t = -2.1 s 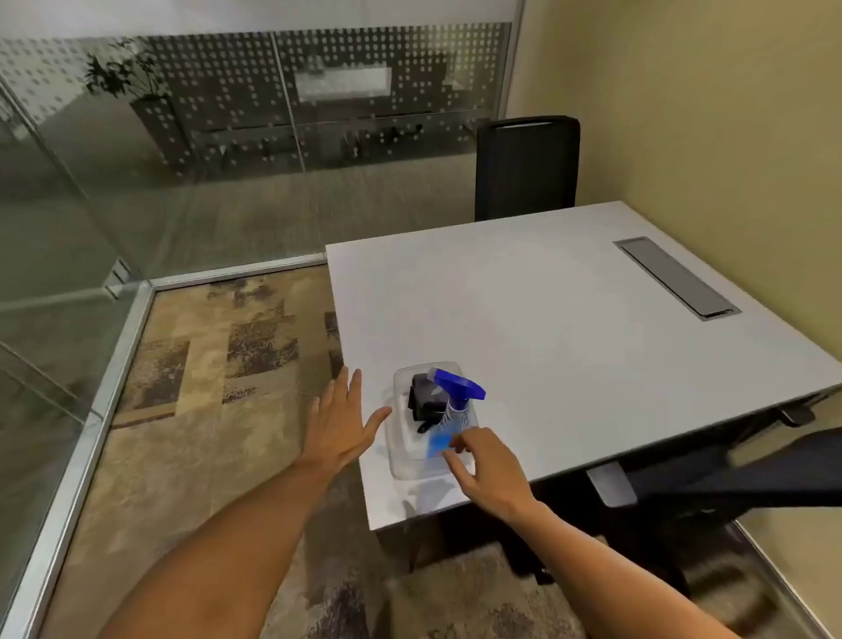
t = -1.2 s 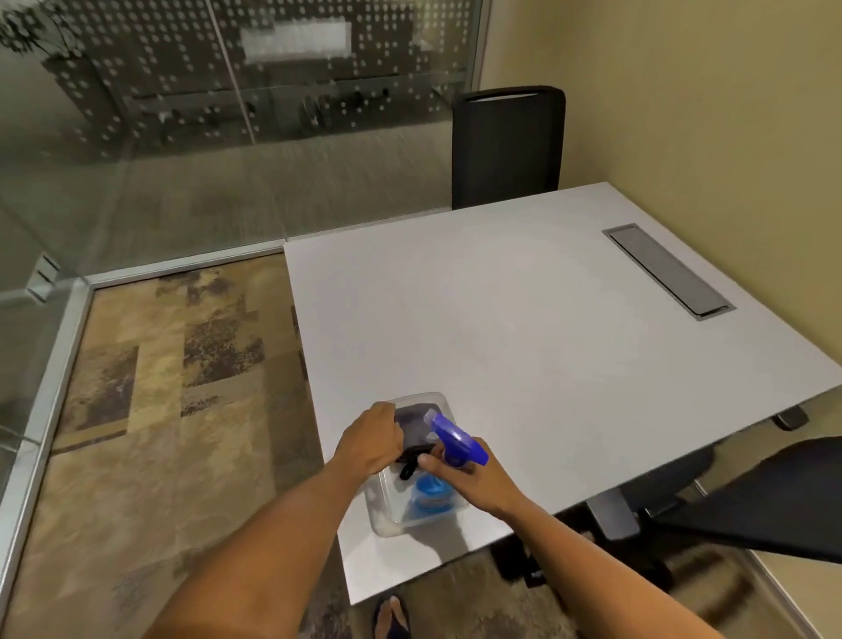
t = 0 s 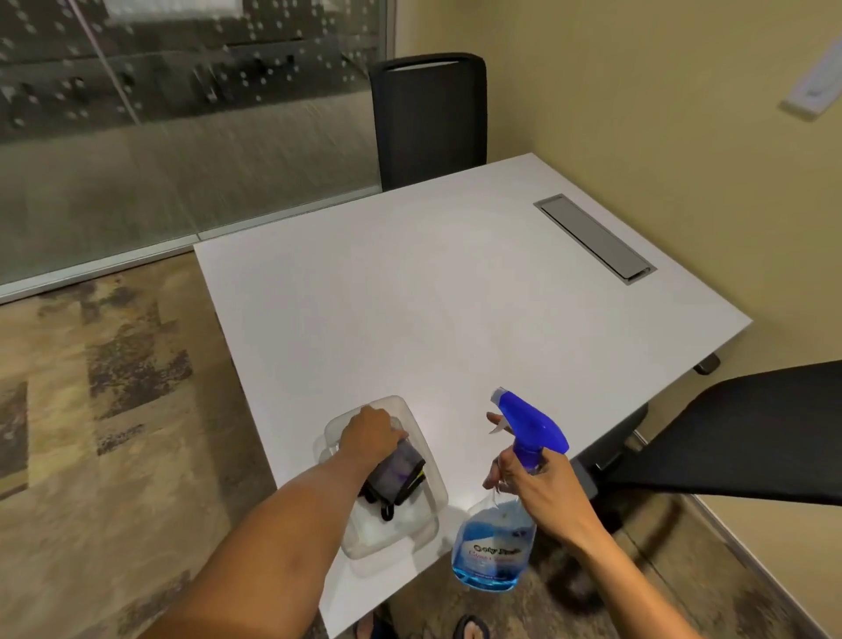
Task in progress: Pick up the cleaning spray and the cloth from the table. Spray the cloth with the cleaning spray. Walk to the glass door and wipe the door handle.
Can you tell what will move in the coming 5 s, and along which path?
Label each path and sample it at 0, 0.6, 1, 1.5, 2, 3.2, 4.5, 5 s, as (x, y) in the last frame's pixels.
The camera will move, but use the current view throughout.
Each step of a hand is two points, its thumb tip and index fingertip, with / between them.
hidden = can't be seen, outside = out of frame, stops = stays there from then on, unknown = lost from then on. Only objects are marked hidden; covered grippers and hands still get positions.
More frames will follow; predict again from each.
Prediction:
blue cleaning spray bottle: (507, 507) (558, 541) (575, 571) (557, 590) (509, 580) (492, 575) (389, 491) (406, 518)
gray-purple cloth with black trim: (396, 474) (391, 472) (372, 456) (353, 450) (349, 440) (349, 439) (229, 490) (228, 529)
left hand: (403, 428)/(383, 430) (376, 441)/(381, 441) (357, 443)/(353, 422) (305, 411)/(324, 403) (306, 401)/(327, 394) (308, 401)/(332, 396) (193, 448)/(236, 437) (178, 488)/(226, 468)
right hand: (499, 448)/(491, 445) (523, 450)/(530, 474) (522, 481)/(492, 449) (470, 497)/(468, 509) (409, 469)/(431, 488) (401, 475)/(425, 486) (371, 473)/(365, 446) (382, 508)/(385, 455)

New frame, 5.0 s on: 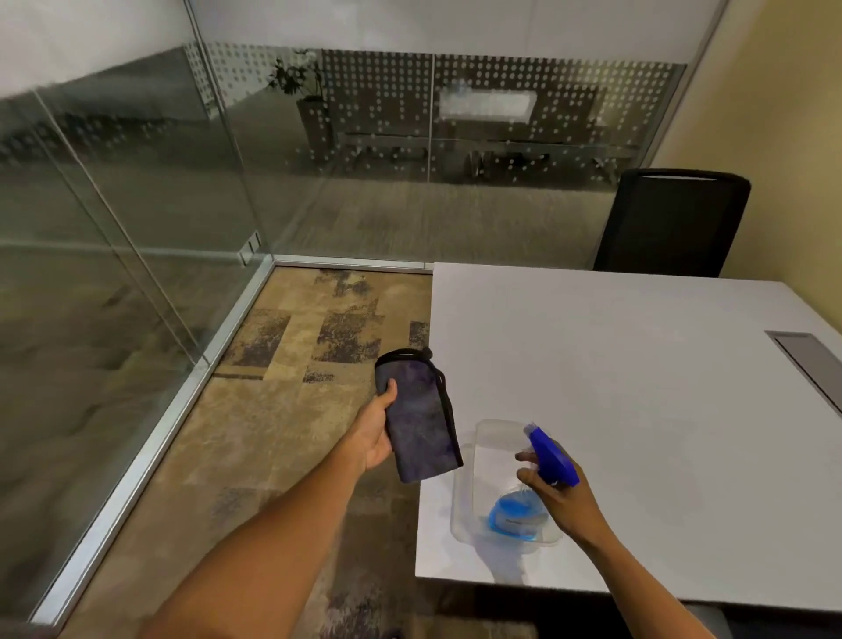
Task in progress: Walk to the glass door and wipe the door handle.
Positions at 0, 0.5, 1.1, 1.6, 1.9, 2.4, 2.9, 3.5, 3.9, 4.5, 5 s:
blue cleaning spray bottle: (530, 491) (543, 510) (543, 510) hidden hidden hidden hidden hidden hidden hidden hidden
gray-purple cloth with black trim: (420, 415) (409, 451) (308, 539) outside outside outside outside outside outside outside outside
left hand: (399, 380)/(424, 388) (381, 417)/(406, 418) (262, 500)/(298, 486) outside outside outside unknown
right hand: (514, 473)/(530, 442) (631, 517)/(627, 446) (342, 495)/(317, 512) outside outside outside outside outside outside unknown

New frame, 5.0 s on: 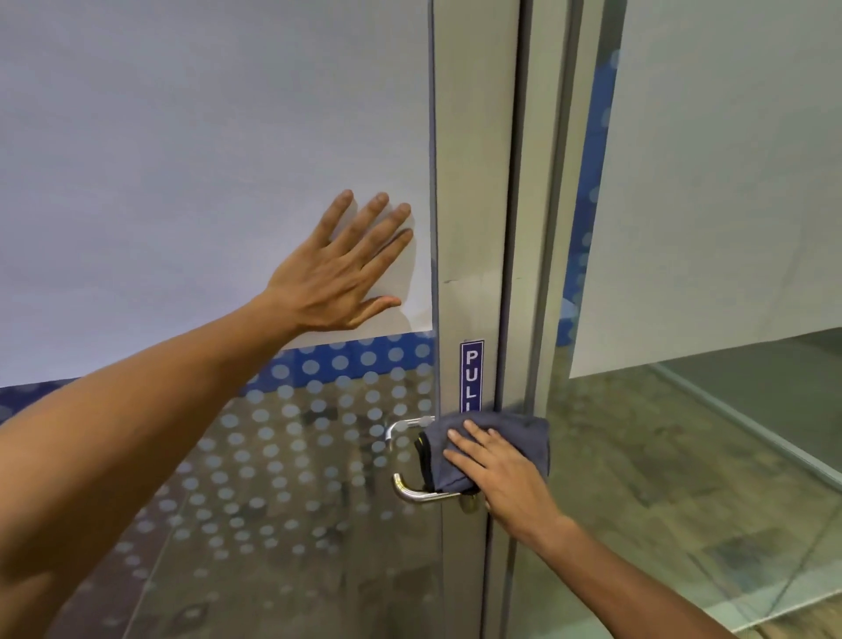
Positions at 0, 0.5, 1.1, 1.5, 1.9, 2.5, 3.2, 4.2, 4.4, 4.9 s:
gray-purple cloth with black trim: (484, 449) (514, 396) (482, 461) (511, 388) (496, 357) (507, 453) (462, 482) (412, 529) (396, 515) (385, 541)
right hand: (477, 488)/(445, 457) (531, 393)/(500, 351) (458, 464)/(445, 449) (528, 373)/(489, 359) (490, 366)/(471, 331) (460, 451)/(462, 442) (470, 509)/(453, 461) (383, 483)/(407, 478) (381, 487)/(398, 486) (400, 486)/(395, 481)

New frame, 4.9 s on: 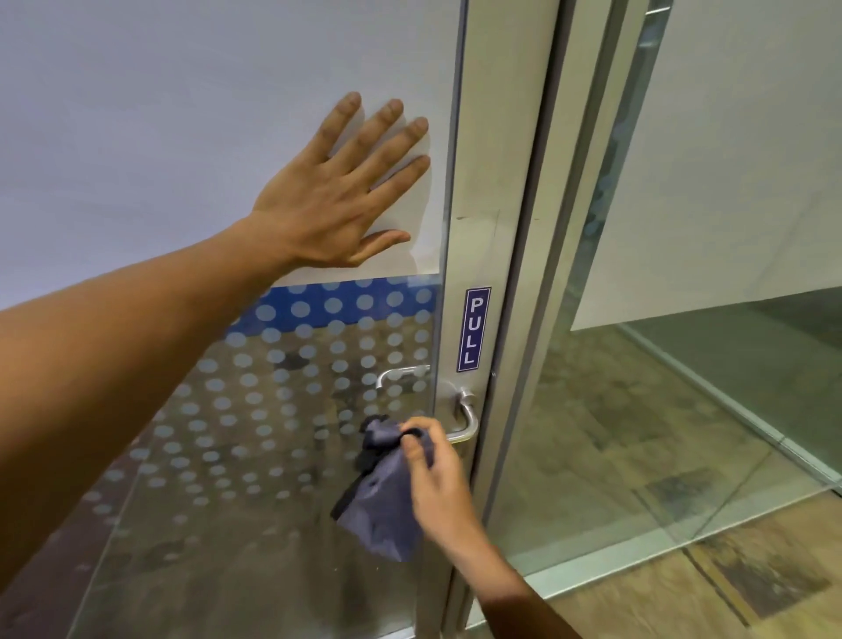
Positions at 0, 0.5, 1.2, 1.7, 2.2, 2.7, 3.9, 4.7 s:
gray-purple cloth with black trim: (385, 490) (432, 462) (428, 479) (413, 459) (393, 446) (491, 494) (472, 516) (343, 526)
right hand: (400, 436)/(395, 431) (422, 422)/(422, 409) (378, 472)/(390, 429) (391, 459)/(390, 457) (357, 467)/(344, 471) (538, 475)/(537, 462) (481, 513)/(485, 490) (361, 485)/(357, 474)

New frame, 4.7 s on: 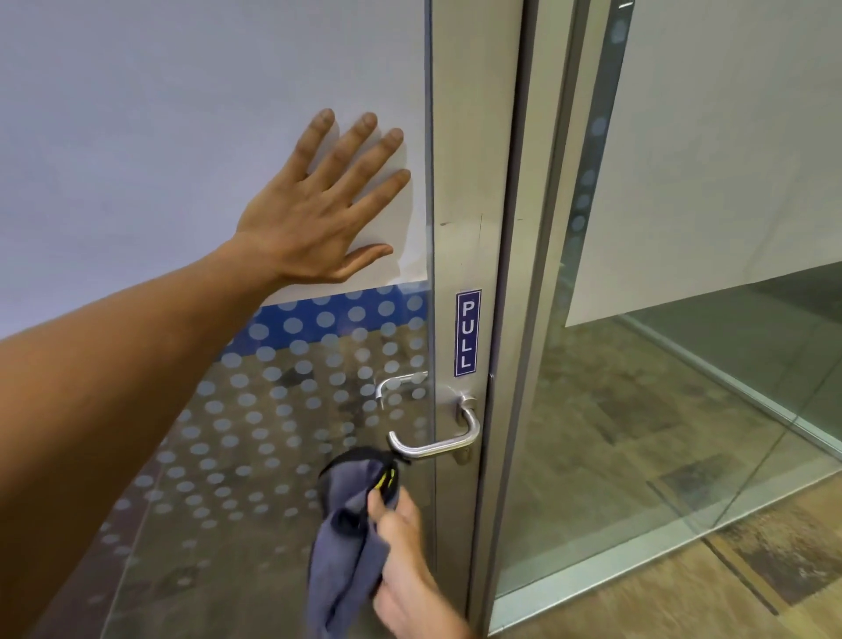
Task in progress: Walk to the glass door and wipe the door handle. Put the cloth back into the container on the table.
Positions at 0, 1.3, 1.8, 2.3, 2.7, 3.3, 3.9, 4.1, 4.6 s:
gray-purple cloth with black trim: (350, 540) (483, 415) (591, 564) outside outside hidden hidden hidden hidden
left hand: (394, 244)/(406, 152) (393, 244)/(404, 154) (411, 312)/(410, 245) outside unknown
right hand: (366, 498)/(361, 486) (459, 368)/(460, 357) unknown

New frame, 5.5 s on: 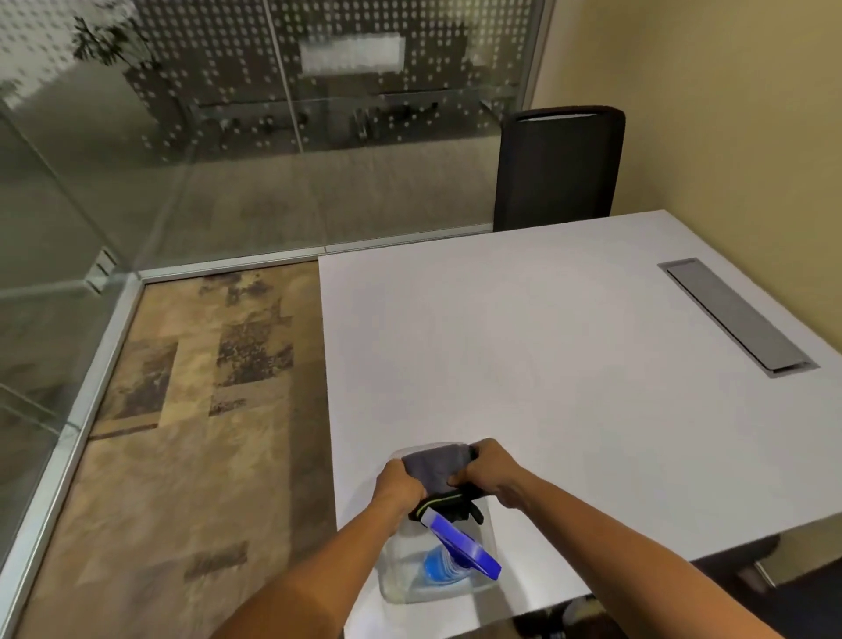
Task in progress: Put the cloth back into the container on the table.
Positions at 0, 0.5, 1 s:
right hand: (450, 485)/(458, 474) (445, 480)/(451, 474) (446, 471)/(447, 449)

